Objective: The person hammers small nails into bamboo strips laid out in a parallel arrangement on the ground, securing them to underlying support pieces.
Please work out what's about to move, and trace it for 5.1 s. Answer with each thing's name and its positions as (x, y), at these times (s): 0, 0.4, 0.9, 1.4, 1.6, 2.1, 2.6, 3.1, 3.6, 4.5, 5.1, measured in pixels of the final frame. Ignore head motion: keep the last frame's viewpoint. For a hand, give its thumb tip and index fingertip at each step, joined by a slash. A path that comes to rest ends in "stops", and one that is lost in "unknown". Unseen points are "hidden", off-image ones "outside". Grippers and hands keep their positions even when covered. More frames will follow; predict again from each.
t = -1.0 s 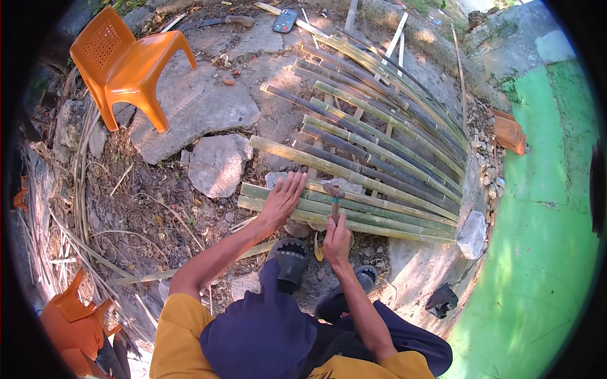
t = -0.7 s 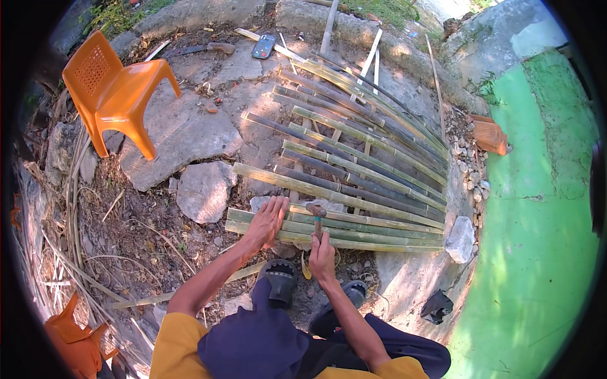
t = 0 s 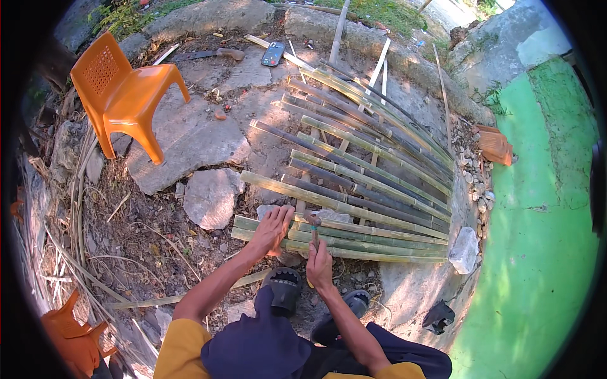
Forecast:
claw hammer with green-banded handle: (315, 236) (315, 238) (323, 237) (331, 235) (340, 239) (332, 238) (329, 236) (317, 239) (327, 240) (317, 234) (333, 234)
left hand: (279, 247)/(291, 205) (277, 246)/(291, 205) (277, 244)/(291, 204) (278, 245)/(291, 204) (299, 239)/(298, 202) (305, 215)/(306, 211) (310, 217)/(304, 212) (305, 216)/(298, 212) stops
right hand: (313, 244)/(315, 239) (312, 246)/(315, 238) (315, 244)/(317, 239) (324, 242)/(325, 240) (333, 243)/(333, 242) (327, 243)/(327, 242) (323, 241)/(324, 240) (315, 244)/(318, 237) (319, 242)/(320, 236) (318, 240)/(320, 238) (323, 239)/(326, 237)

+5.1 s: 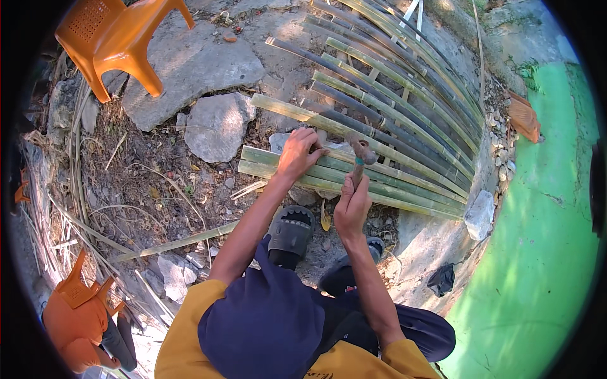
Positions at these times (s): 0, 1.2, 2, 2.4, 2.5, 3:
claw hammer with green-banded handle: (358, 173) (360, 176) (353, 177) (355, 175) (352, 174) (339, 176)
left hand: (328, 151)/(318, 146) (328, 150)/(319, 145) (312, 187)/(316, 133) (294, 178)/(314, 136) stops
right hand: (346, 178)/(349, 177) (345, 178)/(347, 174) (348, 183)/(347, 185) (349, 180)/(347, 182) (346, 180)/(346, 182) (334, 182)/(336, 183)

